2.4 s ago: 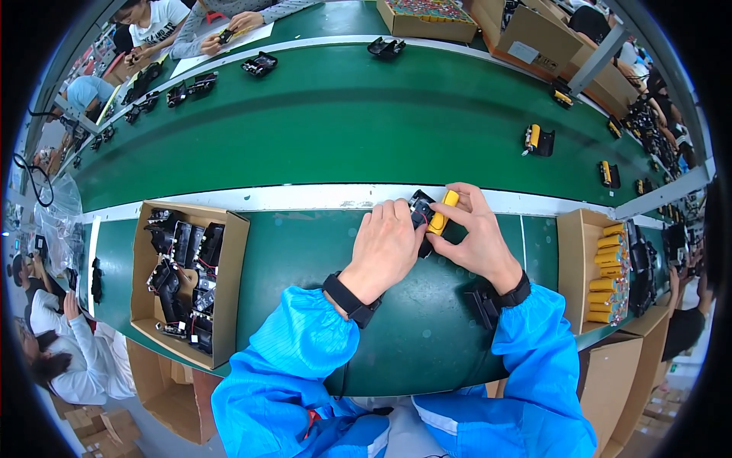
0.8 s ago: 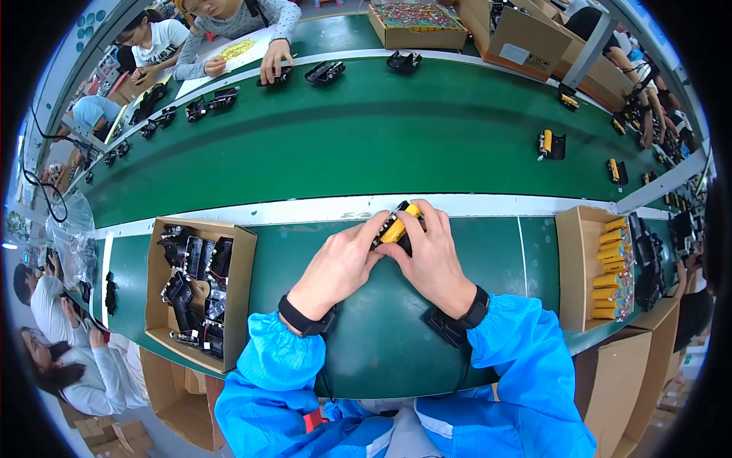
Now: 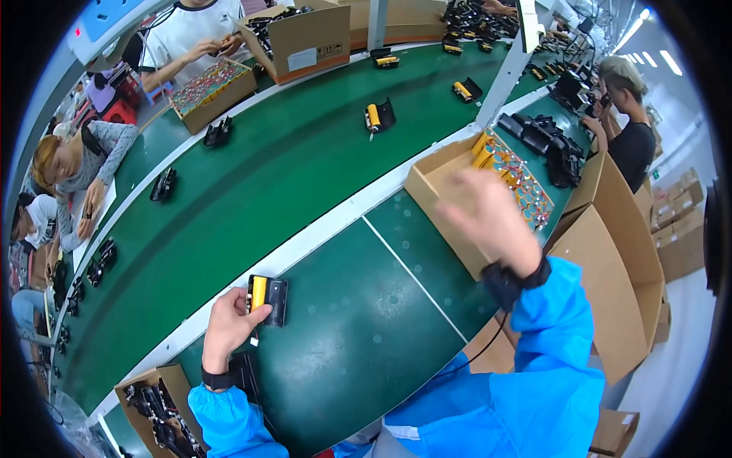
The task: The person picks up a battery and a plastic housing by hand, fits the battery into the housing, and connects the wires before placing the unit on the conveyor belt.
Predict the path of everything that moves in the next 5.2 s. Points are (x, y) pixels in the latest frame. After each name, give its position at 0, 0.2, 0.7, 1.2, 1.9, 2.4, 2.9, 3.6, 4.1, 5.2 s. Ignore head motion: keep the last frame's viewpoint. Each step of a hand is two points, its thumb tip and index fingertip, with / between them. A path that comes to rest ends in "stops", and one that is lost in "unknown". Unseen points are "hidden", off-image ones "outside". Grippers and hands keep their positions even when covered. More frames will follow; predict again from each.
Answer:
black plastic housing: (270, 301) (275, 292) (274, 292) (267, 297) (165, 269) hidden hidden (127, 310) stops
yellow battery: (258, 293) (264, 284) (261, 287) (255, 290) (155, 265) hidden hidden (124, 310) stops
black plastic housing: (165, 184) (165, 184) (165, 184) (165, 184) (165, 184) (165, 184) (191, 173) (217, 326) hidden (248, 312)
bunch of yellow batteries: hidden hidden hidden (496, 180) (417, 293) (374, 261) (395, 253) stops
yellow battery: hidden hidden hidden hidden hidden hidden (330, 276) (272, 325) (278, 339) (286, 332)
left hand: (267, 307)/(250, 305) (272, 302)/(255, 298) (278, 297)/(258, 293) (270, 300)/(253, 297) (163, 270)/(159, 279) (185, 189)/(167, 181) (199, 189)/(170, 176) (238, 327)/(221, 300) (242, 319)/(239, 316) (260, 315)/(240, 300)
right hand: (441, 212)/(449, 176) (480, 180)/(489, 143) (476, 171)/(479, 146) (471, 162)/(471, 148) (384, 295)/(379, 284) (362, 285)/(345, 254) (333, 277)/(323, 257) (243, 297)/(249, 308) (248, 310)/(251, 317) (249, 304)/(252, 298)

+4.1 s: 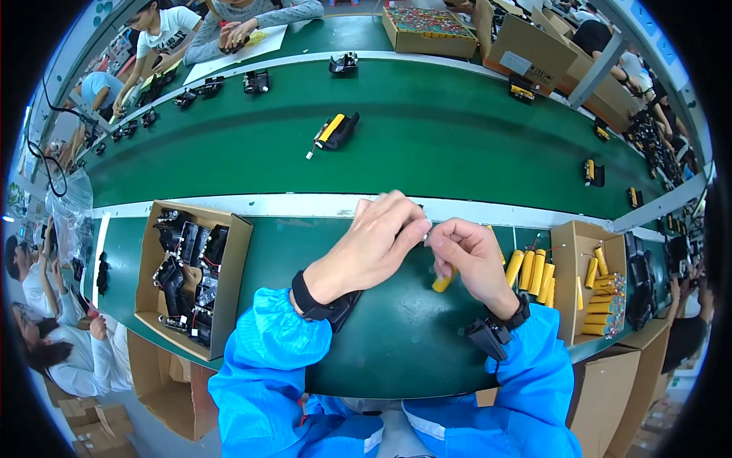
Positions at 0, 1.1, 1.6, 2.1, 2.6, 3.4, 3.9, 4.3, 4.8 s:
black plastic housing: hidden (408, 236) (406, 235) (409, 233) (391, 218) (389, 220) (384, 212) (378, 211) (384, 205)
yellow battery: (444, 279) (423, 276) (419, 282) (417, 275) (412, 249) (416, 217) (383, 213) (386, 214) (388, 205)
left hand: (419, 239)/(416, 234) (406, 245)/(395, 220) (403, 244)/(394, 229) (401, 247)/(395, 232) (391, 231)/(372, 218) (397, 235)/(375, 226) (387, 237)/(369, 220) (373, 245)/(375, 211) (366, 238)/(378, 219)
right hand: (437, 236)/(431, 244) (415, 230)/(417, 226) (409, 231)/(409, 229) (408, 228)/(408, 228) (412, 243)/(422, 220) (427, 233)/(423, 210) (390, 238)/(392, 214) (389, 239)/(385, 217) (387, 235)/(395, 201)

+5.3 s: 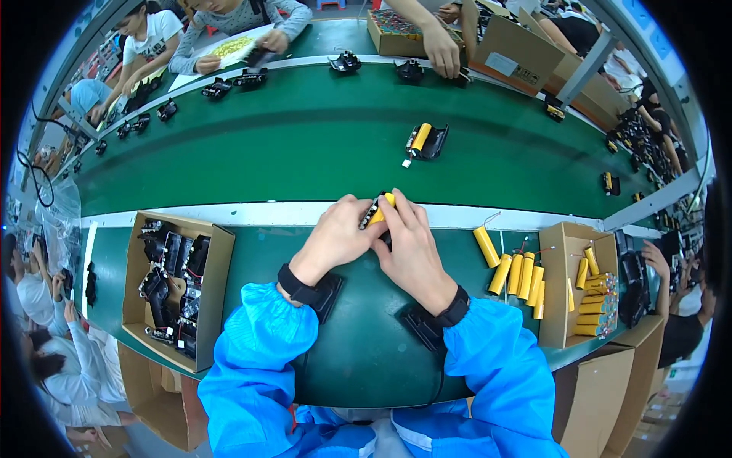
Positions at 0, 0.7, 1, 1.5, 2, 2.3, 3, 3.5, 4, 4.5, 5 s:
black plastic housing: (379, 215) (415, 224) (437, 235) (421, 131) stops
yellow battery: (382, 208) (408, 216) (433, 227) (415, 123) (415, 131) stops
black plastic housing: (345, 63) (345, 63) (345, 63) (345, 63) (362, 65) (351, 72) (400, 248) (392, 245) stops
yellow battery: (486, 246) (484, 241) (470, 238) (462, 247) (455, 256) (451, 261) (433, 290) (415, 298) (396, 290) (391, 293) (387, 290)
left hand: (378, 224)/(367, 201) (393, 218)/(374, 208) (399, 235)/(381, 220) (392, 141)/(373, 134) (358, 70)/(359, 68) (361, 83)/(358, 78) (418, 255)/(411, 249) (380, 253)/(366, 231) (375, 254)/(362, 236) (369, 256)/(358, 234) (369, 255)/(358, 240)
right hand: (374, 241)/(383, 201) (480, 248)/(488, 233) (458, 242)/(460, 231) (445, 244)/(440, 252) (447, 245)/(442, 252) (448, 238)/(438, 244) (431, 252)/(420, 258) (413, 248)/(406, 251) (381, 239)/(380, 238) (375, 243)/(375, 239) (373, 239)/(372, 236)

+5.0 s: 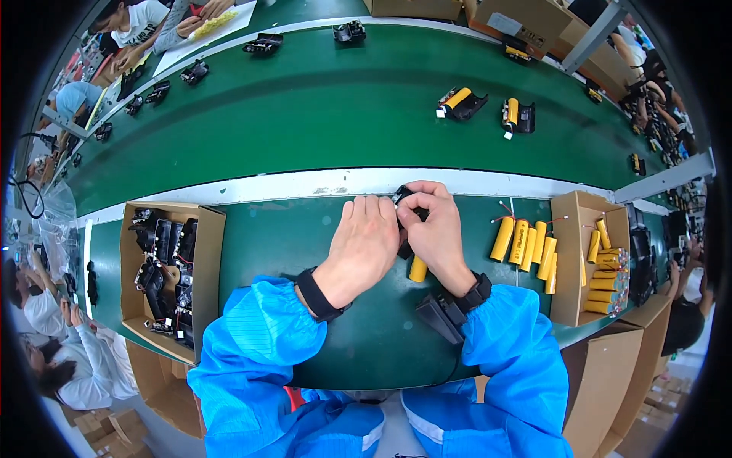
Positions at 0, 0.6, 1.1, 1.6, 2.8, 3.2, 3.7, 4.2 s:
black plastic housing: (407, 214) (398, 216) (400, 211) (386, 200) (374, 203) (371, 202) (386, 201) (389, 205)
yellow battery: (419, 267) (429, 246) (417, 224) (393, 221) (387, 213) (379, 213) (386, 202) (389, 198)
left hand: (396, 229)/(383, 213) (400, 224)/(376, 212) (407, 222)/(391, 221) (396, 223)/(388, 211) (380, 233)/(377, 221) (383, 225)/(379, 211) (400, 214)/(384, 215) (402, 213)/(388, 212)
right hand: (399, 212)/(398, 209) (438, 254)/(430, 233) (434, 237)/(432, 210) (414, 221)/(409, 202) (403, 221)/(401, 196) (400, 218)/(407, 177) (405, 218)/(408, 175) (407, 215)/(411, 172)

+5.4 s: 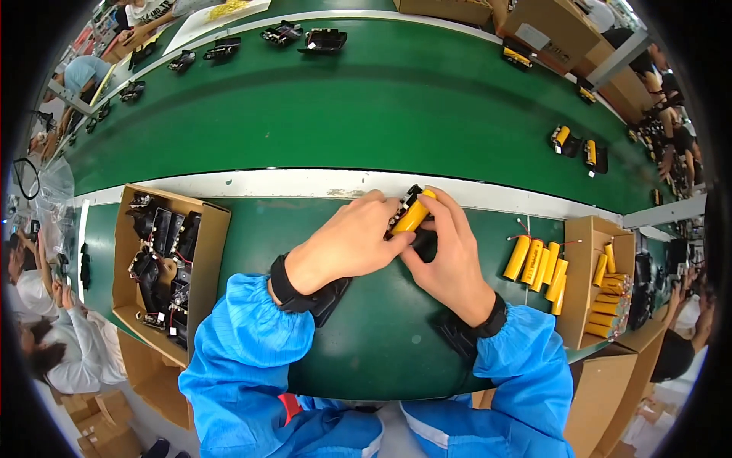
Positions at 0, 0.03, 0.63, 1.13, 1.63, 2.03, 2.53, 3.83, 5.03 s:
black plastic housing: (409, 213) (411, 213) (455, 221) (469, 229) (477, 131) stops
yellow battery: (413, 214) (415, 215) (457, 218) (462, 216) (470, 123) stops
black plastic housing: (325, 41) (325, 41) (325, 41) (325, 41) (325, 41) (348, 84) (402, 208) (413, 206) (411, 209)
yellow battery: (517, 258) (517, 258) (517, 258) (509, 255) (524, 267) (509, 269) (454, 285) (407, 269) (448, 230)
left hand: (411, 234)/(401, 218) (410, 235)/(399, 218) (399, 225)/(394, 212) (411, 219)/(389, 193) (361, 64)/(352, 56) (373, 97)/(369, 88) (444, 233)/(439, 219) (392, 230)/(394, 198) (397, 230)/(381, 200)
right hand: (415, 237)/(429, 193) (414, 238)/(428, 195) (398, 241)/(412, 198) (513, 235)/(521, 231) (537, 238)/(529, 239) (519, 226)/(509, 232) (456, 230)/(442, 237) (404, 216)/(404, 212) (448, 241)/(447, 218)

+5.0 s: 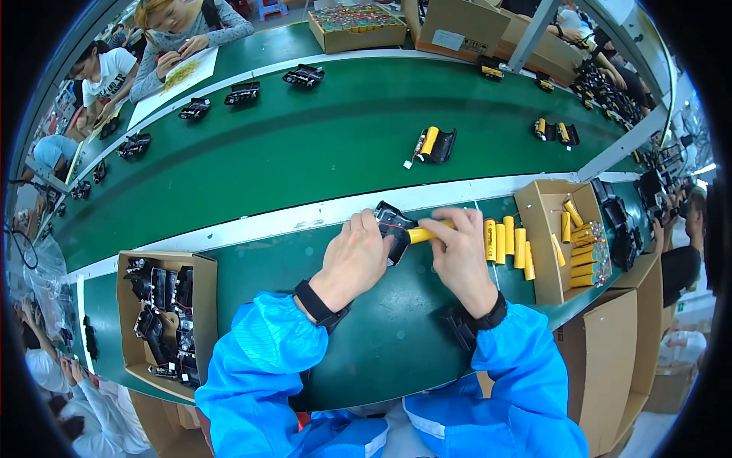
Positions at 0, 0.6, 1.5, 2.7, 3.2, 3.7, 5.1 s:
black plastic housing: (392, 229) (383, 225) (376, 238) (367, 231) (366, 234) (392, 234) (371, 147)
yellow battery: (429, 231) (396, 222) (377, 235) (369, 228) (368, 233) (385, 222) (364, 142)
black plastic housing: (194, 109) (194, 109) (194, 109) (194, 109) (194, 109) (194, 109) (366, 202)
yellow battery: (489, 239) (489, 239) (489, 239) (489, 239) (489, 239) hidden (414, 267)
left hand: (387, 242)/(367, 220) (383, 248)/(365, 224) (364, 259)/(368, 233) (370, 245)/(356, 230) (367, 243)/(361, 232) (380, 235)/(361, 223) (331, 203)/(360, 191)
right hand: (432, 241)/(426, 221) (388, 243)/(390, 216) (377, 248)/(376, 223) (363, 257)/(382, 211) (358, 258)/(377, 213) (458, 209)/(466, 205) (415, 222)/(411, 226)

